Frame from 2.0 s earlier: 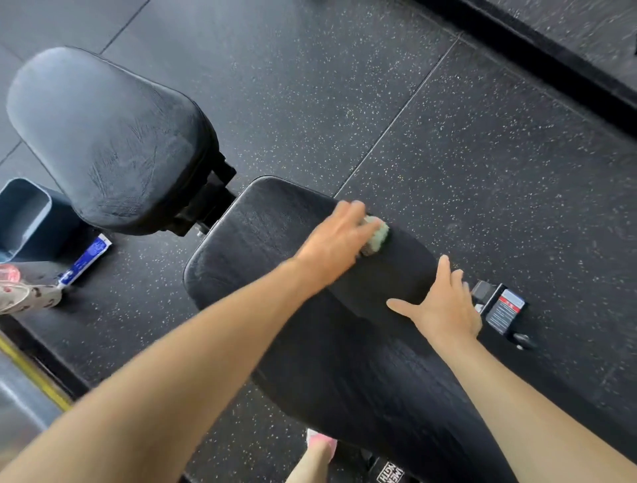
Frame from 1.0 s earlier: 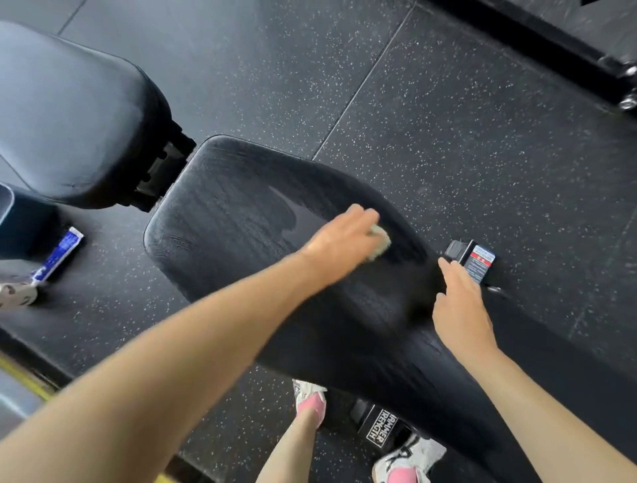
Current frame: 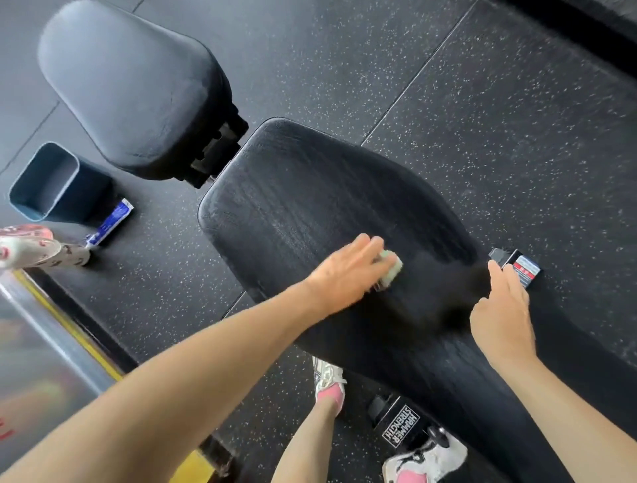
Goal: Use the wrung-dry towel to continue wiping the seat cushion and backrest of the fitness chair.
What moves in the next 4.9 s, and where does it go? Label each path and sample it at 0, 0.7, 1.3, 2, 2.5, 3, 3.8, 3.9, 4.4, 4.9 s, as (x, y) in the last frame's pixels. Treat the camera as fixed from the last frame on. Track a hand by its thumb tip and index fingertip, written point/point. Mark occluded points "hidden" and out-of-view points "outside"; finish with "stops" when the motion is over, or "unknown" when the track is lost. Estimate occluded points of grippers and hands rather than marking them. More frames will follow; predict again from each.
small green towel: (387, 270) (413, 241) (516, 343) (477, 248) (527, 289) outside outside (599, 464) (532, 357) (551, 361)
left hand: (353, 277)/(385, 256) (400, 272)/(411, 238) (474, 340)/(514, 329) (450, 271)/(479, 243) (506, 303)/(526, 289) outside outside (595, 476)/(591, 449) (518, 372)/(520, 342) (539, 383)/(542, 347)
right hand: (492, 301)/(496, 259) (548, 367)/(556, 327) (561, 390)/(577, 355) (605, 433)/(614, 391) (593, 457)/(610, 411) outside/(619, 447) outside outside outside outside

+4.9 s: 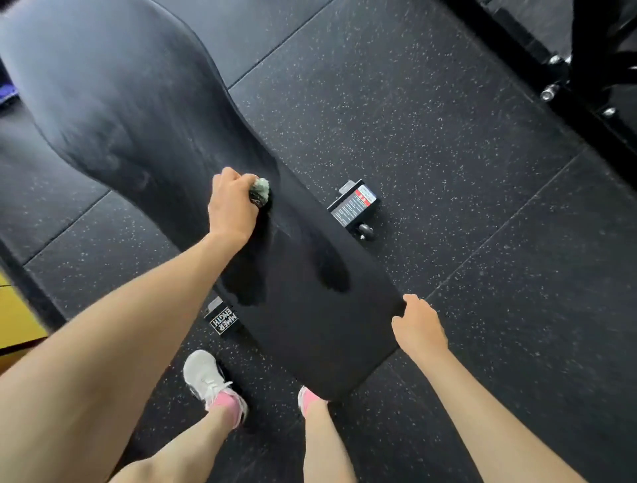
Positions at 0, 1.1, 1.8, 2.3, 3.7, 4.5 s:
small green towel: (258, 192) (267, 318) (277, 240) (258, 188) (323, 96) (333, 68)
left hand: (240, 205)/(255, 181) (248, 333)/(271, 312) (252, 250)/(277, 228) (243, 208)/(255, 178) (317, 94)/(319, 96) (323, 69)/(331, 74)
right hand: (403, 315)/(407, 294) (332, 322)/(353, 275) (368, 270)/(352, 255) (337, 218)/(335, 209) (326, 76)/(321, 87) (344, 75)/(329, 79)

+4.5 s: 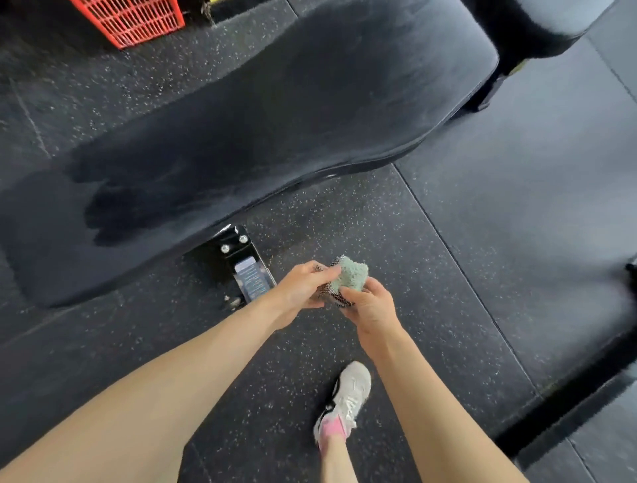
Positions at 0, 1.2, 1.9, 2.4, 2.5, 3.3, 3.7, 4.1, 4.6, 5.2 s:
small green towel: (346, 280) (388, 204) (333, 184) (327, 184) (334, 183) (342, 179) (337, 173) (349, 172) (338, 180) (351, 163)
left hand: (342, 267)/(340, 276) (358, 225)/(355, 209) (288, 210)/(293, 190) (287, 187)/(293, 177) (291, 191)/(296, 183) (284, 196)/(295, 187) (292, 207)/(304, 185) (302, 210)/(315, 186) (296, 210)/(301, 184) (306, 206)/(313, 178)
right hand: (339, 291)/(340, 276) (380, 204)/(394, 200) (322, 185)/(335, 175) (320, 184)/(328, 174) (328, 182)/(336, 174) (338, 180)/(348, 177) (333, 174)/(342, 174) (346, 175)/(355, 176) (340, 184)/(342, 184) (356, 167)/(359, 166)

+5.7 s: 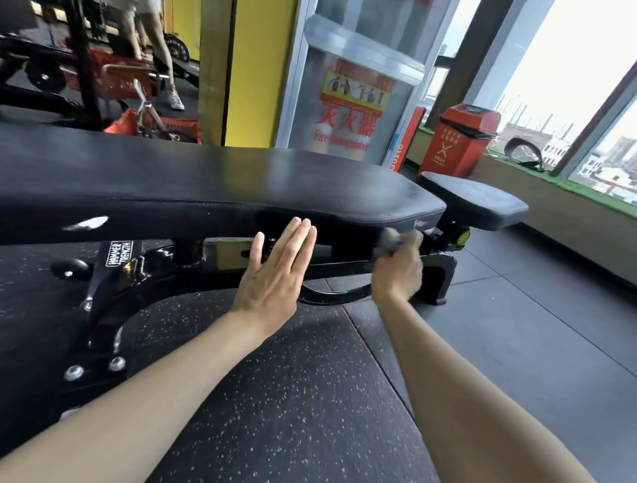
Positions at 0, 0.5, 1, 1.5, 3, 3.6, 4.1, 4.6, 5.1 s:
small green towel: (388, 243) (403, 228) (426, 228) (426, 225) (417, 224) (421, 230) (407, 236) (403, 233) (424, 222)
left hand: (276, 273)/(306, 226) (370, 250)/(393, 211) (399, 223)/(400, 211) (395, 223)/(398, 214) (397, 224)/(399, 212) (343, 254)/(367, 212) (329, 262)/(358, 214) (327, 261)/(361, 216) (398, 225)/(407, 202)
right hand: (395, 253)/(400, 245) (398, 236)/(406, 229) (426, 240)/(428, 228) (427, 239)/(425, 229) (414, 231)/(417, 227) (422, 243)/(425, 233) (407, 239)/(411, 238) (403, 231)/(409, 234) (423, 235)/(429, 225)

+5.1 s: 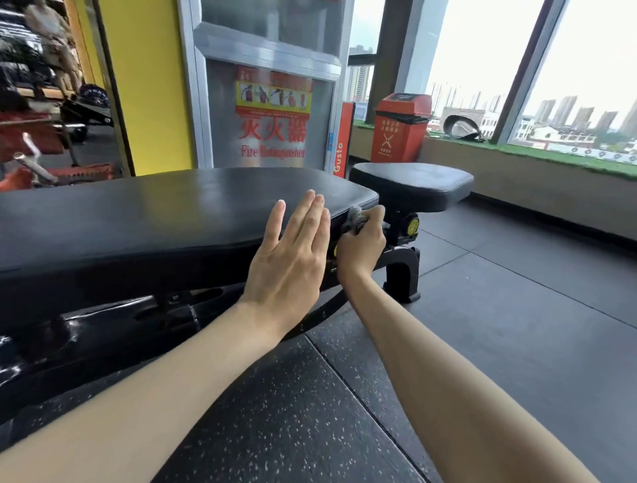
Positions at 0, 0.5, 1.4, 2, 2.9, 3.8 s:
small green towel: (355, 221) (379, 286) (221, 343) (238, 353) (312, 331) (378, 272)
left hand: (303, 237)/(316, 203) (325, 291)/(340, 268) (223, 351)/(209, 346) (211, 358)/(209, 362) (309, 321)/(310, 322) (390, 284)/(375, 264)
right hand: (359, 238)/(361, 224) (376, 276)/(380, 281) (237, 346)/(242, 325) (252, 343)/(246, 347) (324, 313)/(316, 319) (381, 264)/(372, 264)

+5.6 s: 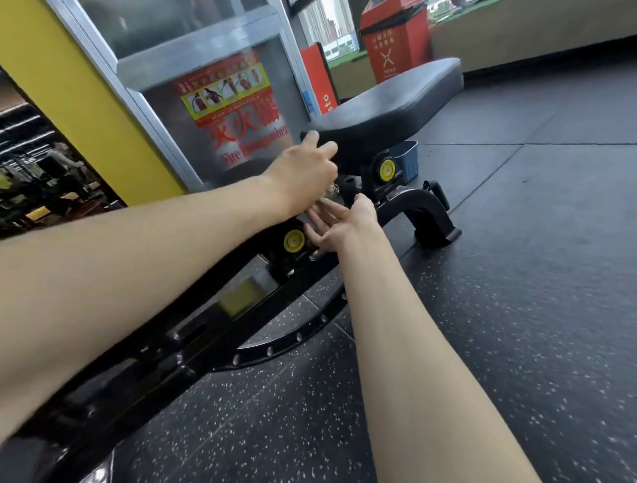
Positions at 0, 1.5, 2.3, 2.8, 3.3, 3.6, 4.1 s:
small green towel: (331, 189) (286, 225) (324, 197) (328, 184) (334, 191) (316, 222) (274, 254)
left hand: (309, 171)/(310, 176) (256, 208)/(263, 222) (284, 196)/(290, 203) (296, 185)/(299, 197) (305, 180)/(306, 191) (297, 209)/(300, 215) (249, 243)/(255, 253)
right hand: (353, 200)/(315, 207) (301, 225)/(281, 243) (346, 209)/(302, 233) (340, 217)/(302, 242) (349, 215)/(308, 233) (340, 216)/(298, 233) (279, 223)/(265, 239)

